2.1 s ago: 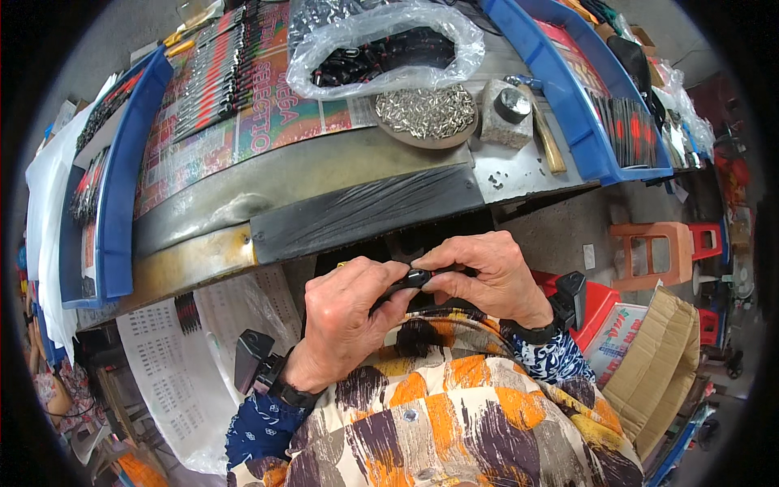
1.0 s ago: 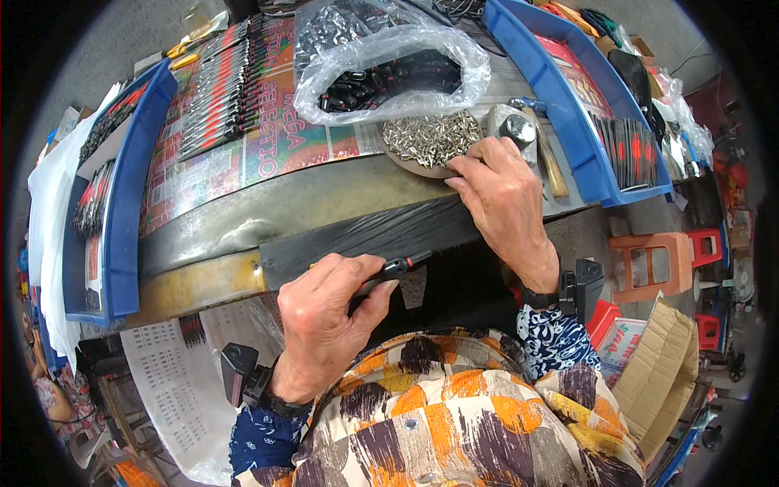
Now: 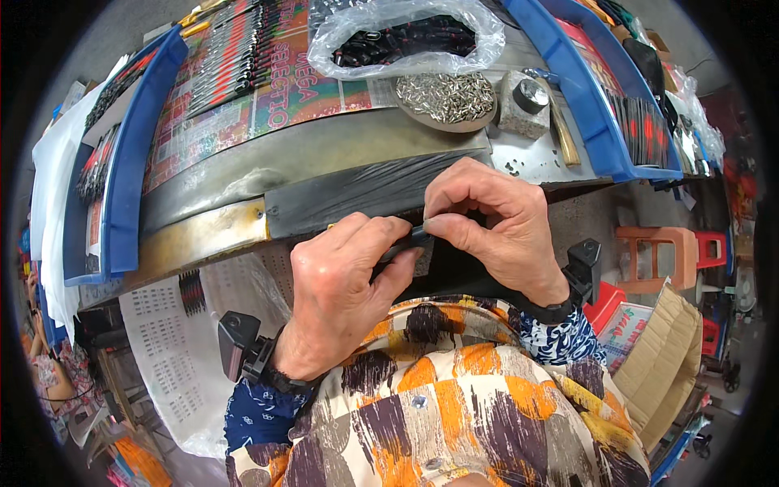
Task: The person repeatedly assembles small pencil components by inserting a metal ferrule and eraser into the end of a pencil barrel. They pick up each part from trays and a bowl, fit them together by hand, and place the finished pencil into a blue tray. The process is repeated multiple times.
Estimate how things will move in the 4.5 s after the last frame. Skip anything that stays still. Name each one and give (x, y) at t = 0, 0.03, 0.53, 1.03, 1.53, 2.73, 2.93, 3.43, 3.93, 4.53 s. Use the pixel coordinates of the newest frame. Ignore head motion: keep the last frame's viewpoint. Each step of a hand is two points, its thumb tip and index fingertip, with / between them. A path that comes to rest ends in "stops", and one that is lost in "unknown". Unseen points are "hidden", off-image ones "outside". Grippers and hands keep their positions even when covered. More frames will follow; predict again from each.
black and red drawing compass: (402, 245) (402, 246) (406, 247) (414, 240) (422, 239) (427, 244) (422, 239) (429, 242) (410, 214) (389, 209)
left hand: (405, 255)/(401, 231) (406, 257)/(403, 231) (406, 258)/(405, 235) (404, 259)/(408, 231) (408, 251)/(412, 229) (410, 255)/(416, 235) (411, 253)/(414, 231) (417, 256)/(420, 234) (398, 231)/(397, 210) (380, 226)/(375, 205)
right hand: (433, 224)/(438, 213) (431, 226)/(436, 215) (431, 229)/(436, 218) (435, 243)/(438, 230) (432, 229)/(439, 220) (430, 228)/(436, 234) (430, 227)/(434, 231) (431, 227)/(441, 234) (471, 151)/(472, 132) (454, 136)/(465, 123)

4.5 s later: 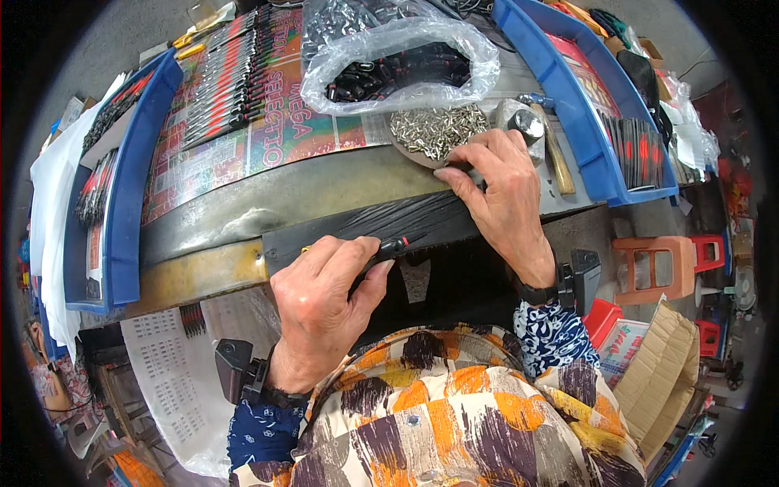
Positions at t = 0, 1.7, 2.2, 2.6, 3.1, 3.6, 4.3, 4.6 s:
black and red drawing compass: (385, 251) (398, 271) (401, 269) (401, 264) (406, 274) (408, 272) stops
left hand: (376, 267)/(371, 248) (396, 284)/(390, 268) (394, 284)/(392, 269) (390, 282)/(386, 264) (396, 286)/(395, 267) (397, 286)/(399, 267) (397, 285)/(399, 265) (400, 283)/(404, 268)
right hand: (449, 172)/(459, 158) (423, 264)/(435, 255) (418, 268)/(429, 260) (420, 264)/(431, 237) (412, 259)/(404, 263) (414, 262)/(410, 259) (428, 257)/(417, 257) (415, 258)/(412, 257)

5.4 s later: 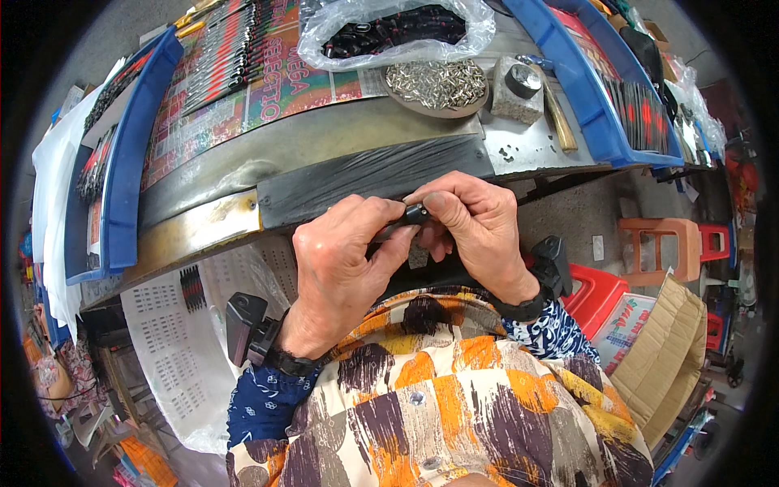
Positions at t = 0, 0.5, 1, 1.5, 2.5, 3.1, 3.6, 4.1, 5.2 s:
right hand: (426, 194)/(409, 204) (430, 197)/(414, 208) (428, 208)/(414, 211) (422, 216)/(410, 215) (419, 210)/(412, 212) (418, 211)/(409, 211) (420, 211)/(412, 211) (426, 206)/(414, 214) (422, 210)/(415, 209)

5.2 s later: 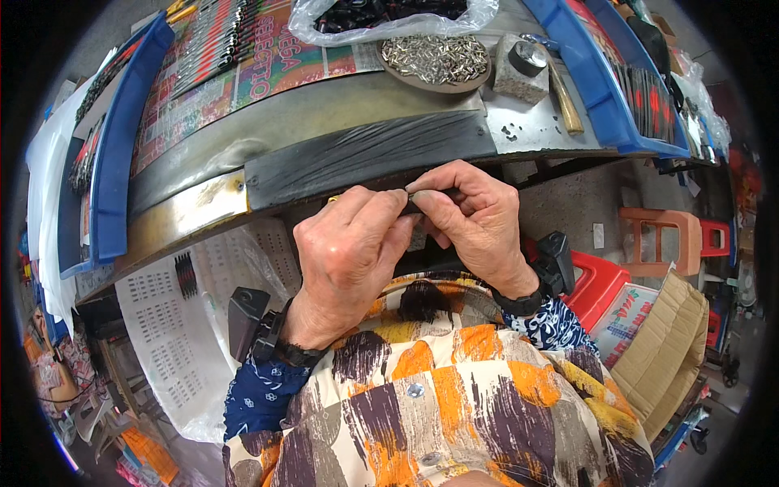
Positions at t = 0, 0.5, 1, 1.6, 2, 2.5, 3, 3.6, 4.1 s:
black and red drawing compass: (410, 206) (409, 206) (411, 196) (259, 106) (173, 46) (211, 10) (218, 5) outside hidden
left hand: (402, 221)/(403, 201) (399, 222)/(397, 202) (398, 211)/(397, 198) (267, 115)/(253, 92) (166, 58)/(168, 42) (204, 20)/(206, 9) (218, 7)/outside (220, 5)/outside (201, 6)/outside
right hand: (419, 190)/(412, 189) (417, 187)/(411, 193) (417, 185)/(415, 188) (461, 142)/(459, 124) (472, 129)/(468, 120) (471, 149)/(469, 135) (479, 163)/(477, 160) (477, 163)/(478, 158) (489, 150)/(484, 146)

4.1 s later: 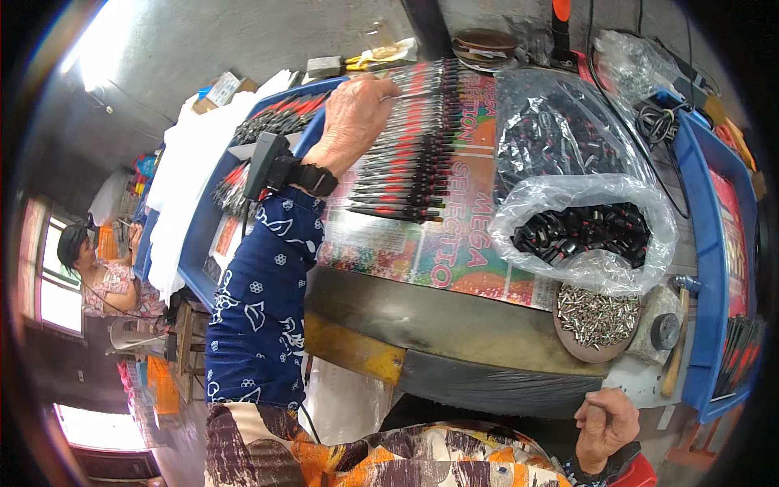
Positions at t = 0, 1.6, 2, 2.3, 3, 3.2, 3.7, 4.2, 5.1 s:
black and red compass leg with needle: hidden (312, 106) (373, 224) (395, 285) (417, 361) (442, 385) (492, 448) (504, 460) (515, 462)
black and red tapered compass leg: hidden hidden hidden hidden hidden (746, 353) (593, 449) (524, 467) (526, 460)
left hand: (393, 99)/(393, 89) (297, 107)/(300, 105) (365, 238)/(381, 225) (386, 311)/(403, 279) (414, 376)/(412, 361) (435, 397)/(438, 380) (496, 453)/(501, 432) (506, 461)/(516, 442) (515, 466)/(525, 450)
right hand: (590, 402)/(590, 395) (597, 398)/(607, 392) (727, 364)/(727, 360) unknown

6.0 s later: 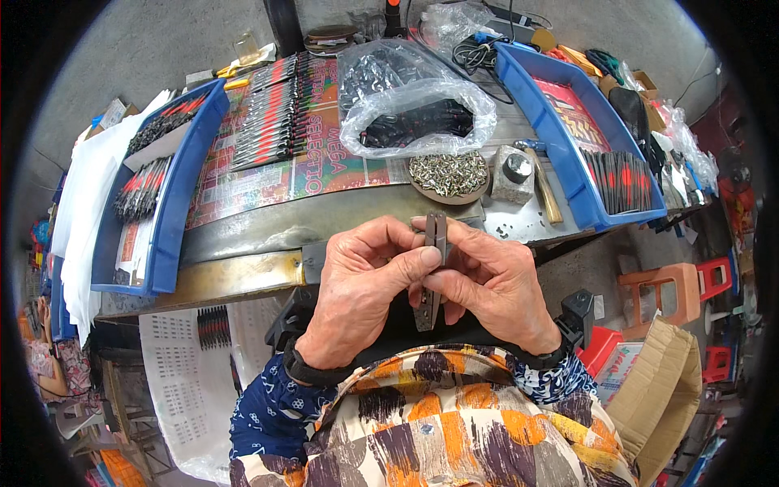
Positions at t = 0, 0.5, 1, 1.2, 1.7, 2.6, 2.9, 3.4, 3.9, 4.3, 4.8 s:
black and red compass leg with needle: (427, 268) (429, 263) (428, 265) (426, 256) (423, 121) (408, 158) (407, 153) (417, 135) (420, 119) (403, 159) (384, 208)
black and red tapered compass leg: (438, 268) (440, 263) (438, 264) (437, 256) (436, 123) (420, 159) (418, 155) (427, 138) (431, 122) (416, 158) (391, 209)
left hand: (430, 247)/(430, 249) (433, 243)/(431, 246) (431, 239)/(426, 242) (430, 223)/(425, 225) (430, 89)/(432, 87) (416, 134)/(416, 128) (418, 127)/(416, 119) (431, 103)/(427, 107) (437, 93)/(433, 94) (422, 134)/(417, 135) (390, 179)/(388, 184)
right hand: (428, 279)/(419, 220) (429, 271)/(421, 216) (429, 267)/(418, 217) (426, 253)/(413, 202) (419, 127)/(405, 72) (404, 164)/(393, 126) (406, 155)/(393, 112) (415, 135)/(406, 92) (419, 121)/(408, 84) (400, 159)/(398, 111) (379, 202)/(371, 180)

